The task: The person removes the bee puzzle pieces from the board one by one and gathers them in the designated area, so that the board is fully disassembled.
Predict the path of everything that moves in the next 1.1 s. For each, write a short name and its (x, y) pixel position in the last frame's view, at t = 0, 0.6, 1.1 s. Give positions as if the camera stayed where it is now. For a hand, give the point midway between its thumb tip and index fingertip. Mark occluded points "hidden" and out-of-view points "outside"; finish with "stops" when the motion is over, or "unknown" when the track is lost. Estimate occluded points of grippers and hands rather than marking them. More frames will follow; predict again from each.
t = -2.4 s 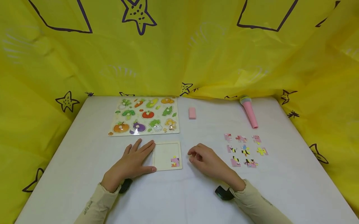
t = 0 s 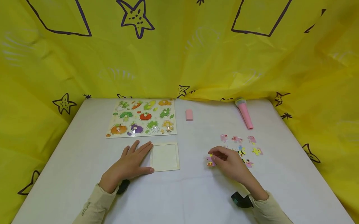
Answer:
pink bee puzzle corner piece: (211, 162) (243, 161) (263, 162)
right hand: (213, 157) (247, 157) (268, 157)

